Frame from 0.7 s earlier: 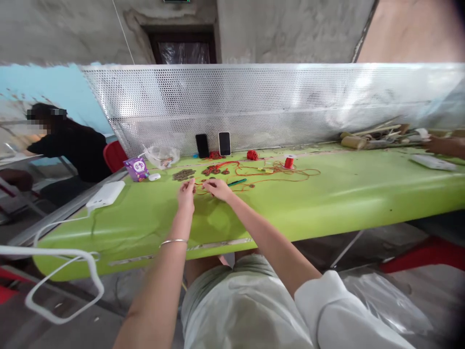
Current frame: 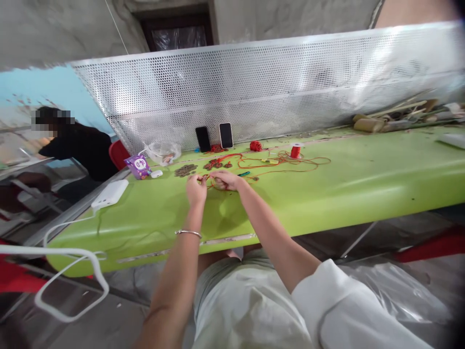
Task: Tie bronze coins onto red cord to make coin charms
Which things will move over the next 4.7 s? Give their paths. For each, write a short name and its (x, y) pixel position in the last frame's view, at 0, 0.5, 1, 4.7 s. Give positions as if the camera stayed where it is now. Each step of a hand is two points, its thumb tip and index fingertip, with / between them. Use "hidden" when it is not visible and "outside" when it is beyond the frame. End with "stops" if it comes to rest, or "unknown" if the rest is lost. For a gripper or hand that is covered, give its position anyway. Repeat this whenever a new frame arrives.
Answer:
left hand: (205, 174)/(203, 174) (212, 174)/(210, 175) (215, 173)/(213, 176) (226, 167)/(225, 165)
right hand: (208, 174)/(214, 178) (208, 176)/(215, 178) (209, 177)/(218, 178) (214, 287)/(173, 291)

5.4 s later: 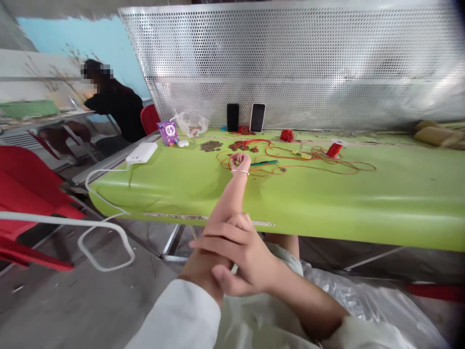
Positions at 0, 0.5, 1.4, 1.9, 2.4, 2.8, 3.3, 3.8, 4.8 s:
red cord strand: (230, 163) (227, 162) (241, 169) (241, 169) (225, 157) (232, 166) stops
left hand: (251, 152)/(250, 150) (253, 163)/(250, 156) (239, 164)/(234, 158) (239, 163)/(236, 161) (231, 153)/(227, 151) (230, 154)/(226, 155) stops
right hand: (211, 270)/(192, 247) (183, 270)/(176, 261) (170, 269)/(166, 259) (161, 277)/(159, 270) (225, 158)/(222, 156) (240, 157)/(236, 151) (238, 159)/(240, 155) (239, 157)/(241, 154) (239, 158)/(241, 158)

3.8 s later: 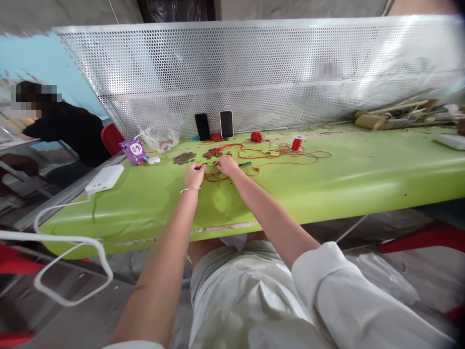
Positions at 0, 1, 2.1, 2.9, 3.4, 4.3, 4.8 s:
red cord strand: (211, 174) (211, 174) (207, 166) (210, 133) (224, 111) (166, 99) (195, 102)
bronze coin: (255, 169) (255, 169) (255, 169) (217, 174) (233, 176) (173, 163) (219, 168)
right hand: (216, 166)/(217, 162) (216, 167)/(218, 166) (240, 147)/(239, 150) (215, 146)/(212, 144) (215, 135)/(215, 141) (214, 175)/(210, 170) (218, 166)/(217, 176)

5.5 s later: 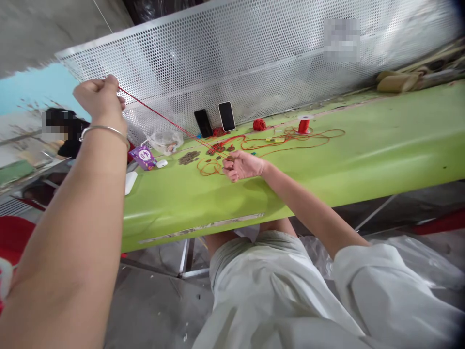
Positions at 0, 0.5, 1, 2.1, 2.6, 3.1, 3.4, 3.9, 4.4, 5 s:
red cord strand: (173, 124) (172, 124) (209, 164) (228, 152) (233, 145) (232, 148) (226, 146) (221, 156) (215, 161) (226, 171)
bronze coin: (230, 161) (230, 153) (229, 153) (230, 134) (221, 115) (218, 117) (208, 111) (198, 117) (183, 138) (225, 160)
left hand: (112, 78)/(110, 87) (96, 81)/(106, 90) (154, 123)/(151, 121) (236, 138)/(234, 137) (224, 113)/(223, 119) (226, 119)/(222, 121) (214, 111)/(210, 114) (204, 117)/(201, 121) (178, 131)/(181, 134) (221, 155)/(221, 156)
right hand: (225, 154)/(233, 163) (226, 153)/(233, 155) (227, 153)/(233, 155) (241, 132)/(242, 138) (223, 110)/(228, 113) (225, 114)/(227, 115) (218, 117)/(219, 122) (208, 133)/(211, 136) (227, 136)/(230, 143) (231, 162)/(232, 166)

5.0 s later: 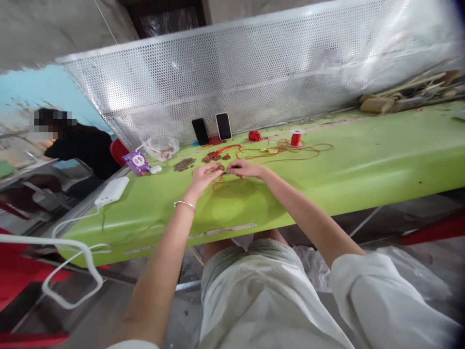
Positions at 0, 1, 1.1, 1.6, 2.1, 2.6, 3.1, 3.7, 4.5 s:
bronze coin: (221, 169) (210, 170) (210, 170) (212, 171) (217, 173) (224, 172) (224, 171) (222, 171) (210, 167)
left hand: (217, 164)/(217, 165) (214, 168)/(212, 169) (213, 168)/(212, 169) (215, 171)/(214, 171) (220, 173)/(219, 172) (228, 175)/(225, 174) (225, 174)/(222, 174) (222, 172)/(219, 173) (208, 168)/(206, 172)
right hand: (227, 172)/(228, 175) (232, 176)/(225, 169) (232, 176)/(225, 168) (234, 173)/(230, 163) (234, 174)/(229, 165) (230, 176)/(224, 170) (228, 177)/(222, 170) (228, 170)/(228, 173) (263, 139)/(262, 147)

